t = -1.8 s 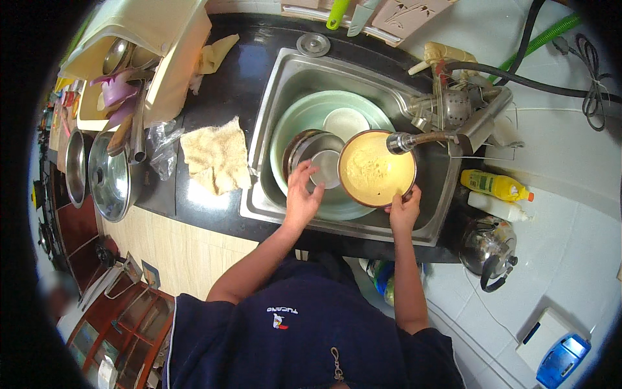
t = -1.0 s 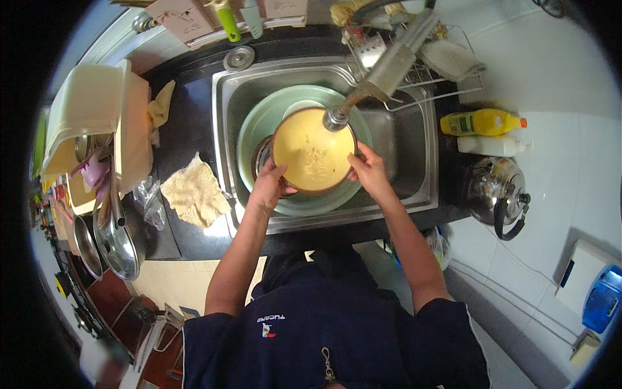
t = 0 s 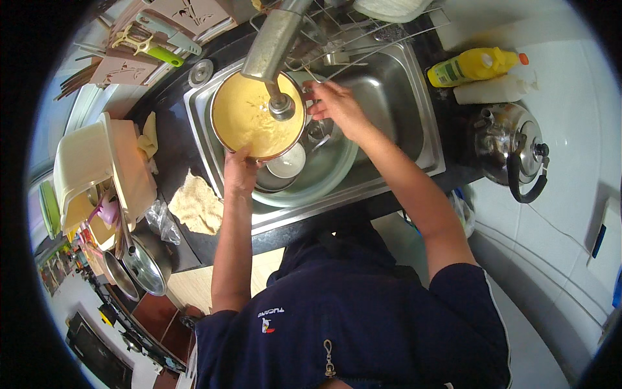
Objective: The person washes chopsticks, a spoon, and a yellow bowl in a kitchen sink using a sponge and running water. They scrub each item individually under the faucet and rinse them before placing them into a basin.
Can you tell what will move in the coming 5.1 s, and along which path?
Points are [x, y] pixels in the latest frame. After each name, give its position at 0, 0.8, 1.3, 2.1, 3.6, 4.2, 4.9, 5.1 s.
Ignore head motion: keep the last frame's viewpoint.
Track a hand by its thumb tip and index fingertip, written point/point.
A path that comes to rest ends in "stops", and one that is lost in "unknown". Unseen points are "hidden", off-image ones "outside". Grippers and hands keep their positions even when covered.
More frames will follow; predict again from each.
yellow bowl with brown rim: [258, 115] [250, 138] [256, 148] [276, 105] [286, 96] stops
small metal spoon: hidden hidden hidden hidden [290, 145] [276, 162] [281, 162] [283, 146]
thin metal chopsticks: hidden hidden hidden [316, 117] [324, 121] [302, 113] [276, 105] [282, 101]
left hand: [248, 143]/[248, 132] [241, 166]/[243, 157] [241, 173]/[244, 167] [240, 124]/[243, 122] [292, 127]/[301, 133] [279, 142]/[288, 141] [280, 145]/[290, 144] [284, 154]/[293, 147]
right hand: [315, 86]/[307, 90] [308, 125]/[312, 120] [309, 124]/[307, 126] [315, 130]/[316, 131] [309, 101]/[306, 112] [279, 128]/[280, 119] stops

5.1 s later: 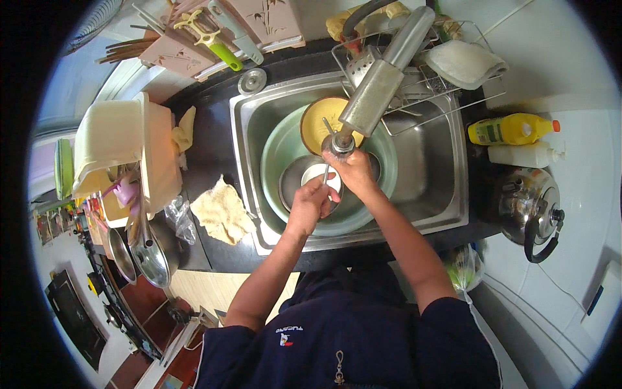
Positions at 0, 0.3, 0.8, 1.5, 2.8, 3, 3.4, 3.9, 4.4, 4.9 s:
small metal spoon: [326, 177] [324, 175] [323, 193] [303, 172] [305, 179] [312, 183] [312, 181] [318, 190] [347, 157] [329, 157]
thin metal chopsticks: [332, 132] [329, 137] [331, 136] [322, 177] [329, 169] [330, 176] [328, 172] [332, 172] [355, 166] [345, 156]
left hand: [325, 186]/[334, 180] [324, 180]/[334, 183] [324, 174]/[333, 181] [311, 161]/[310, 174] [316, 182]/[316, 178] [319, 181]/[321, 180] [320, 172]/[324, 184] [320, 166]/[331, 181] [354, 153]/[360, 158] [331, 147]/[335, 141]
right hand: [323, 156]/[327, 151] [322, 144]/[330, 139] [324, 151]/[325, 143] [328, 175]/[333, 166] [344, 129]/[338, 140] [347, 136]/[340, 150] [346, 138]/[336, 148] [344, 154]/[341, 154] [353, 155]/[355, 155] [347, 152]/[350, 154]

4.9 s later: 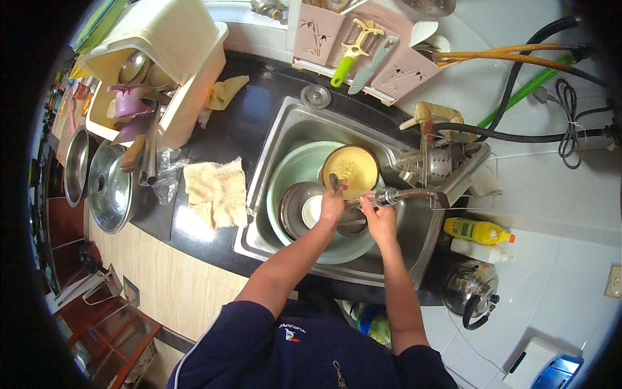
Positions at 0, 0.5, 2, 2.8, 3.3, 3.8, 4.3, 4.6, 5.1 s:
small metal spoon: [334, 194] [322, 195] [344, 207] [343, 215] [354, 206] [346, 207] [341, 225] [336, 231] [325, 218]
left hand: [342, 187]/[345, 184] [327, 194]/[328, 183] [354, 200]/[350, 216] [339, 216]/[342, 224] [345, 217]/[352, 221] [338, 219]/[344, 216] [350, 219]/[354, 222] [348, 213]/[345, 225] [331, 210]/[334, 214]
right hand: [364, 199]/[363, 202] [352, 206]/[356, 198] [362, 188]/[361, 179] [368, 191]/[365, 179] [357, 200]/[348, 200] [356, 198]/[359, 191] [355, 196]/[343, 194] [352, 201]/[354, 197] [344, 228]/[345, 229]

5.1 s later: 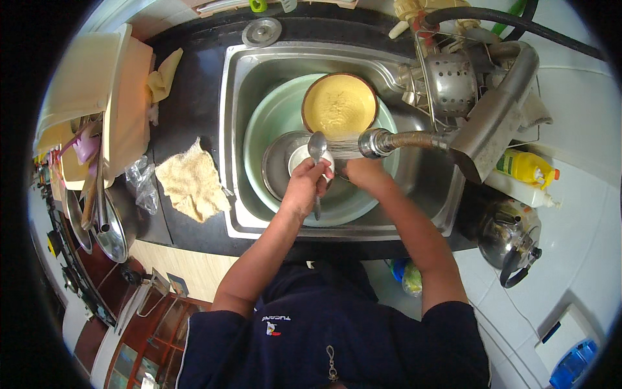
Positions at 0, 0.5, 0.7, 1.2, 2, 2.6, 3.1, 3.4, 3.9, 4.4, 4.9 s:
small metal spoon: [317, 173] [334, 172] [341, 172] [329, 177] [314, 180] [312, 180] [314, 169] [319, 173] [324, 176] [323, 172] [324, 189]
large metal spoon: [346, 171] [360, 144] [347, 157] [342, 168] [332, 165] [336, 152] [335, 147] [340, 148] [345, 145] [340, 144] [344, 157]
left hand: [322, 162]/[327, 166] [336, 156]/[344, 158] [341, 155]/[346, 156] [343, 170]/[346, 169] [325, 176]/[325, 177] [323, 172]/[332, 170] [324, 159]/[331, 167] [326, 161]/[336, 171] [330, 161]/[337, 170] [333, 166]/[337, 172] [329, 172]/[346, 179]
right hand: [351, 173]/[352, 173] [382, 160]/[382, 165] [347, 177]/[339, 179] [349, 135]/[350, 134] [339, 139]/[338, 136] [357, 112]/[350, 128] [336, 137]/[328, 143] [341, 132]/[336, 139] [348, 128]/[335, 140] [341, 147]/[332, 151] [349, 146]/[344, 146]

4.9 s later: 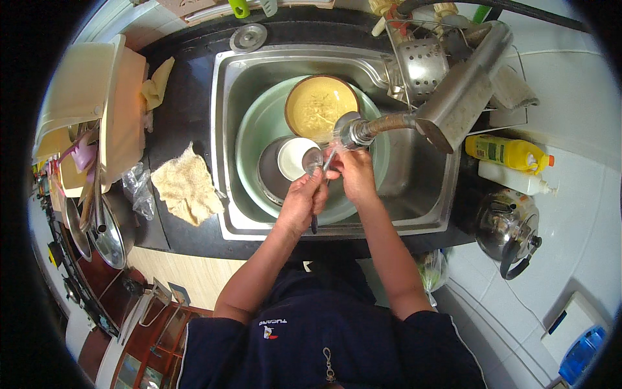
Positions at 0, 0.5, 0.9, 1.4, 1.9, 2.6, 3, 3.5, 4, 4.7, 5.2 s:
small metal spoon: [314, 187] [310, 178] [311, 174] [312, 178] [311, 176] [303, 189] [312, 188] [314, 182] [326, 179] [338, 185] [335, 181]
large metal spoon: [332, 155] [329, 149] [331, 149] [334, 153] [333, 153] [327, 163] [326, 174] [326, 171] [327, 174] [340, 178] [333, 169]
left hand: [318, 170]/[335, 176] [317, 165]/[326, 169] [325, 170]/[330, 168] [326, 176]/[333, 169] [323, 174]/[332, 167] [317, 186]/[324, 181] [322, 184]/[332, 179] [326, 179]/[335, 175] [331, 162]/[337, 183] [346, 155]/[358, 173] [338, 153]/[348, 161]
right hand: [338, 144]/[333, 145] [331, 147]/[327, 148] [330, 149]/[324, 150] [341, 140]/[334, 142] [334, 151]/[325, 150] [341, 144]/[358, 121] [329, 150]/[338, 131] [321, 137]/[330, 140] [338, 144]/[340, 133] [346, 146]/[342, 141] [332, 144]/[331, 143]

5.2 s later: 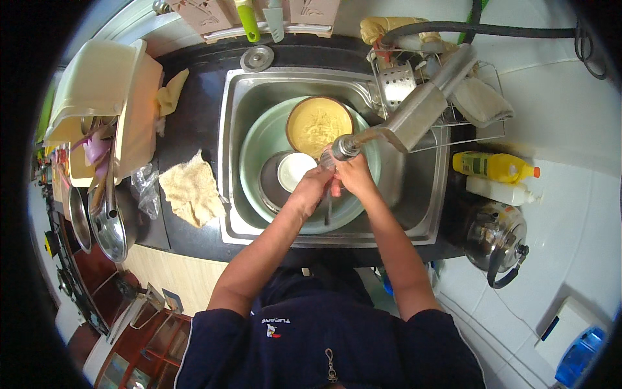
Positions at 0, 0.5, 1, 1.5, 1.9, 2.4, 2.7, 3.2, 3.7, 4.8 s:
small metal spoon: [329, 193] [332, 162] [297, 130] hidden hidden hidden hidden hidden hidden hidden
large metal spoon: [328, 182] [336, 158] [287, 124] hidden hidden hidden hidden hidden hidden hidden
white sponge cloth: [482, 101] [482, 101] [482, 101] [482, 101] [482, 101] [482, 101] [476, 98] [483, 102] [514, 186] [361, 238]
small white bowl: [296, 172] [296, 172] [296, 172] [296, 172] [296, 172] [296, 172] [296, 172] [301, 175] [305, 182] [307, 181]
left hand: [332, 167]/[341, 175] [348, 146]/[354, 145] [298, 123]/[309, 128] unknown
right hand: [328, 158]/[326, 158] [338, 158]/[332, 152] [356, 154]/[349, 154] [349, 173]/[344, 173] [360, 180]/[353, 180] [458, 169]/[459, 162] [477, 103]/[499, 91] [490, 101]/[505, 90] [514, 202]/[524, 185] [376, 211]/[363, 213]

